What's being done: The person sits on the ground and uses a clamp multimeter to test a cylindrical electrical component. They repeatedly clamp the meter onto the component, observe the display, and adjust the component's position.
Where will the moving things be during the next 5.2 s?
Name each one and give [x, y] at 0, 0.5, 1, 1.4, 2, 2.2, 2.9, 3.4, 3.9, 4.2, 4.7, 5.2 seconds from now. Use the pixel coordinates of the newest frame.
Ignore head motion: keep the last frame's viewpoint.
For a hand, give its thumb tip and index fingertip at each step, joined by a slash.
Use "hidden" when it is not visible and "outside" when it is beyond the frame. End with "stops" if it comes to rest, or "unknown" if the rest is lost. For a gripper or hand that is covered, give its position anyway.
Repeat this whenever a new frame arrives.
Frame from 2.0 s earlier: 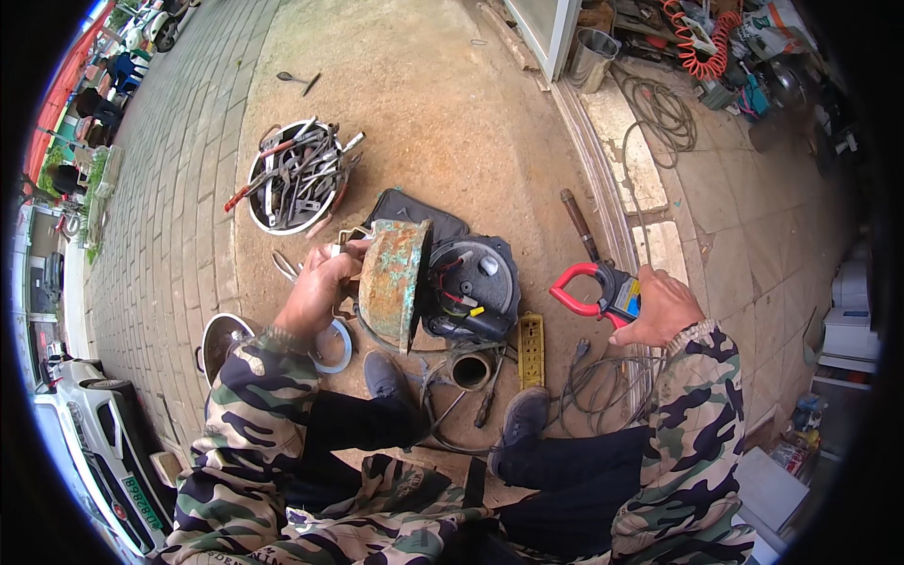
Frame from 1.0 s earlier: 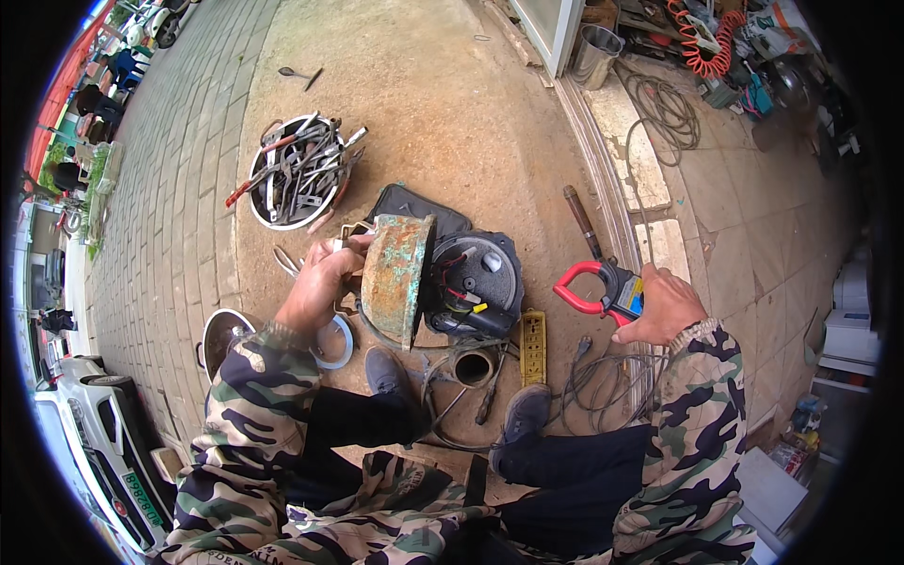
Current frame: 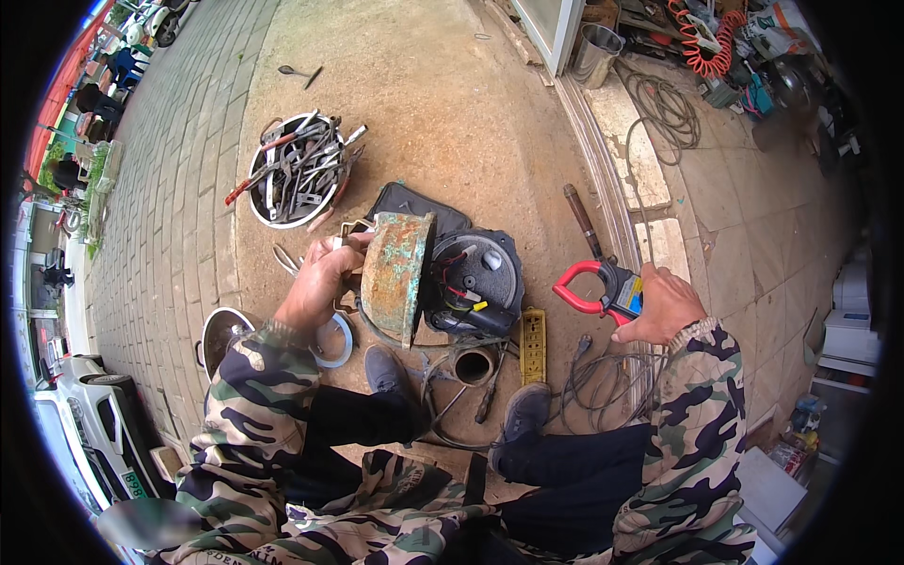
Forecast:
clamp multimeter with red jaws: [617, 286] [615, 282] [625, 286] [628, 286] [615, 297] [619, 293] [620, 288] [623, 288] [618, 287] [617, 283] [616, 268] [600, 253]
rusty green motor cover: [395, 277] [392, 274] [442, 264] [449, 259] [412, 270] [406, 272] [402, 272] [401, 271] [394, 274] [396, 272] stops
left hand: [358, 260]/[377, 259] [356, 258]/[385, 242] [391, 249]/[418, 236] [399, 244]/[423, 233] [367, 256]/[397, 241] [364, 256]/[392, 243] [361, 257]/[385, 247] [367, 252]/[388, 242] [359, 257]/[385, 240] [362, 255]/[384, 238] [362, 254]/[380, 248] [366, 255]/[390, 239]

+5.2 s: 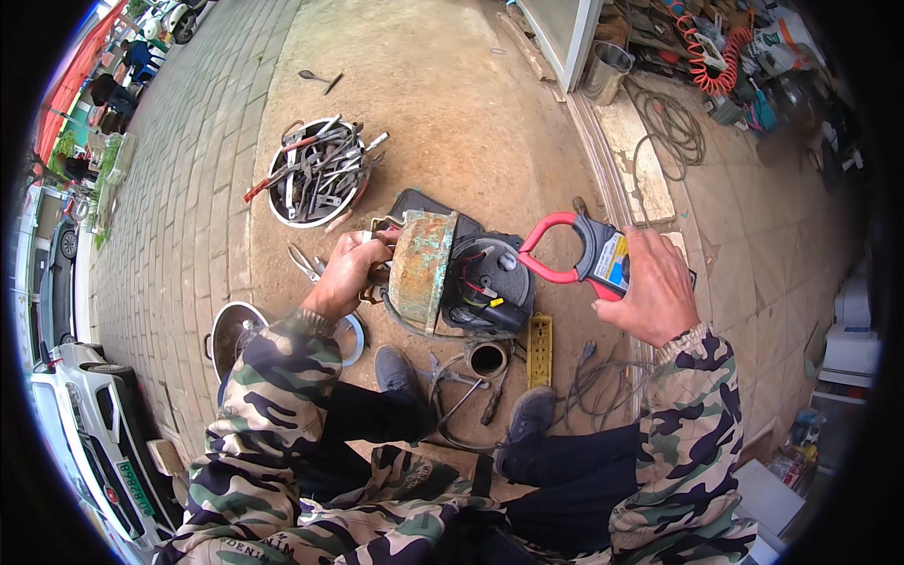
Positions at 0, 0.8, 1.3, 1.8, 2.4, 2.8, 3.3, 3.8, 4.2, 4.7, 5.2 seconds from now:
clamp multimeter with red jaws: [605, 257] [556, 251] [556, 251] [531, 251] [529, 247] [529, 266] [536, 274] stops
rusty green motor cover: [421, 268] [423, 270] [421, 268] [425, 272] [430, 271] [427, 274] [420, 273] [399, 274] [384, 271] [389, 272] [398, 276]
dark power plug with cord: [589, 350] [589, 350] [589, 350] [589, 350] [589, 350] [589, 350] [589, 350] [589, 350] [585, 350] [542, 382] [538, 378]
left hand: [387, 252]/[410, 239] [386, 252]/[412, 237] [386, 252]/[412, 239] [386, 254]/[413, 239] [388, 252]/[418, 240] [386, 256]/[415, 242] [381, 255]/[410, 241] [368, 257]/[391, 241] [359, 245]/[375, 228] [360, 245]/[373, 238] [364, 254]/[371, 256]
right hand: [610, 298]/[632, 228] [568, 286]/[584, 214] [570, 291]/[590, 214] [548, 286]/[562, 219] [535, 295]/[563, 222] [529, 313]/[555, 232] [564, 293]/[581, 212] [603, 365]/[612, 364] [576, 356]/[587, 360] [536, 394]/[547, 393] [529, 387]/[544, 390]

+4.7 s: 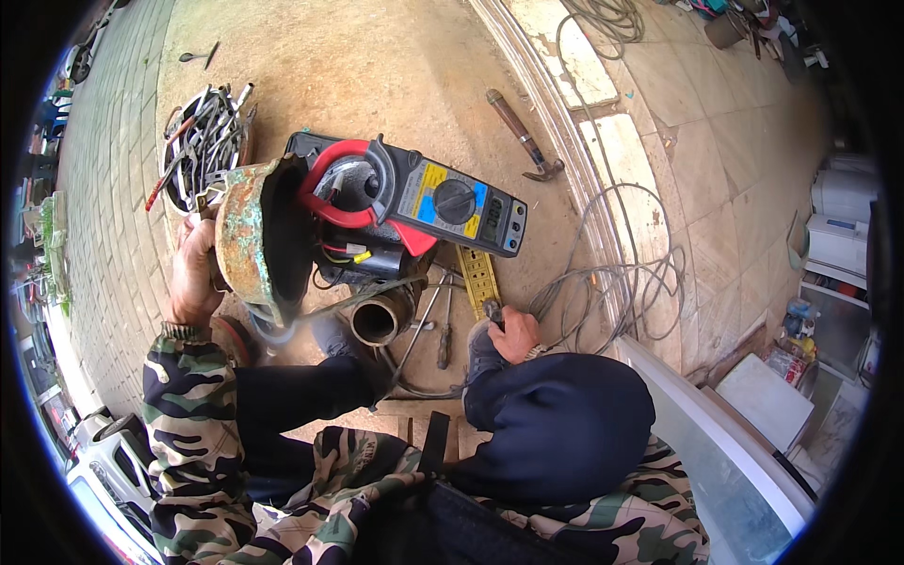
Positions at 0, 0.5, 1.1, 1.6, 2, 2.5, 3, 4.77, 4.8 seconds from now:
left hand: [221, 223]/[235, 208] [224, 232]/[230, 233] [222, 228]/[239, 206] [220, 222]/[237, 207] [218, 228]/[230, 210] [217, 228]/[231, 208] [221, 228]/[238, 199] stops
right hand: [491, 325]/[504, 320] [481, 318]/[499, 317] [474, 314]/[489, 313] [485, 319]/[498, 316] [478, 316]/[493, 315] [473, 307]/[488, 307] [473, 312]/[487, 312] stops

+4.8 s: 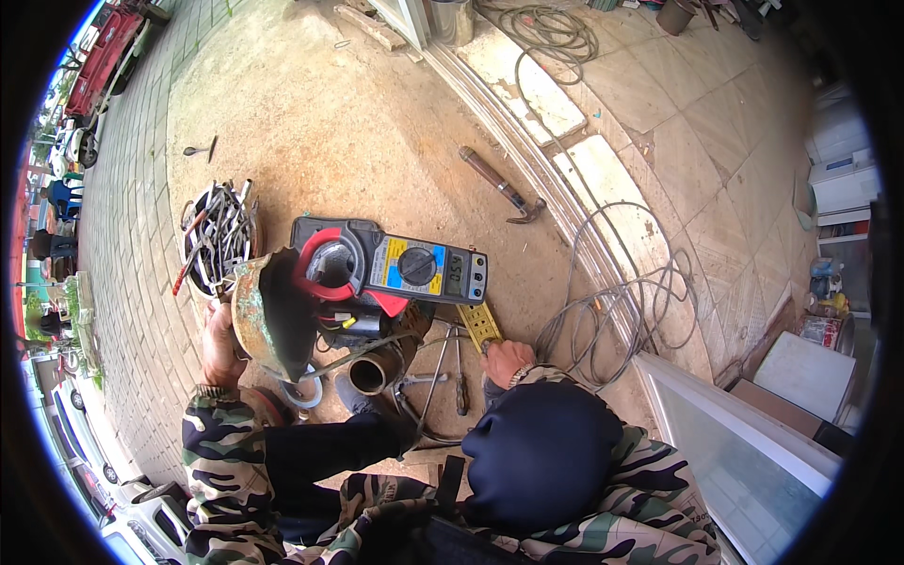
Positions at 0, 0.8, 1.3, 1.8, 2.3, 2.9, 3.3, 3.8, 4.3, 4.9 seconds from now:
clamp multimeter with red jaws: [394, 264] [394, 264] [394, 264] [384, 265] [398, 261] [393, 249] [394, 243] [368, 282] [348, 290] [377, 287]
rusty green motor cover: [271, 314] [275, 314] [288, 311] [290, 308] [298, 303] [295, 303] stops
dark power plug with cord: [487, 346] [487, 356] [520, 331] stops
left hand: [234, 298]/[249, 278] [242, 312]/[253, 281] [252, 305]/[268, 285] [253, 311]/[273, 281] [256, 300]/[278, 277] stops
right hand: [481, 361]/[496, 356] [483, 366]/[499, 361] [533, 291]/[552, 278] [411, 307]/[417, 205] [412, 321]/[420, 212] [412, 296]/[415, 210] [421, 291]/[430, 204] [413, 313]/[384, 222] [396, 327]/[359, 231] [413, 329]/[384, 224]

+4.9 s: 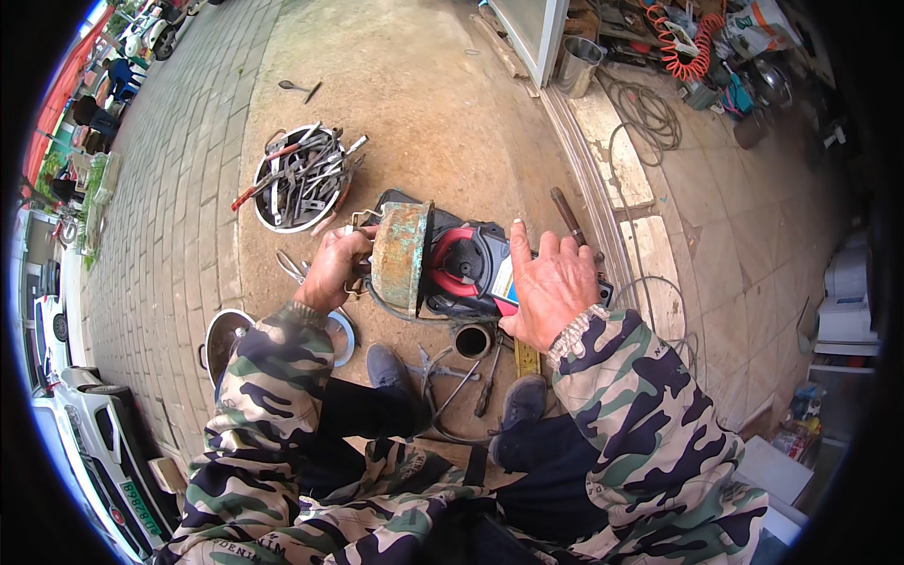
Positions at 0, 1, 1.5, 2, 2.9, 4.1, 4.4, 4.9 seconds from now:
rusty green motor cover: [400, 257] [397, 259] [378, 259] [368, 260] [372, 264] [368, 257] stops
dark power plug with cord: [555, 355] [555, 355] [555, 355] [557, 355] [523, 364] [519, 361] stops
left hand: [366, 246]/[390, 234] [366, 245]/[387, 233] [350, 239]/[365, 236] [344, 232]/[355, 222] [344, 243]/[358, 234] [341, 233]/[355, 226] stops
right hand: [514, 314]/[526, 224] [546, 294]/[558, 211] [564, 372]/[576, 371] [547, 367]/[557, 368] [512, 374]/[525, 379] [510, 369]/[521, 371] stops

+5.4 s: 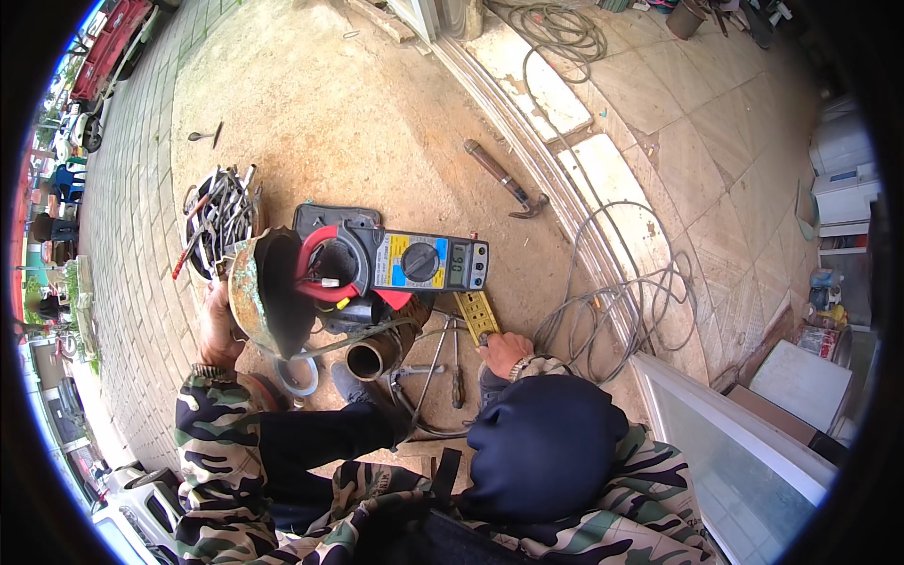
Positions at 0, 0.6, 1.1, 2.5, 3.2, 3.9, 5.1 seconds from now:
clamp multimeter with red jaws: [397, 261] [397, 261] [397, 261] [400, 253] [394, 251] [395, 252] [440, 233]
rusty green motor cover: [270, 291] [270, 291] [272, 289] [293, 283] stops
left hand: [234, 278]/[247, 266] [234, 271]/[247, 261] [242, 277]/[255, 264] [257, 280]/[278, 261] stops
right hand: [480, 351]/[493, 348] [480, 350]/[493, 348] [482, 350]/[496, 349] [424, 299]/[428, 195] [412, 299]/[407, 199] [424, 284]/[400, 199] [483, 272]/[453, 176]

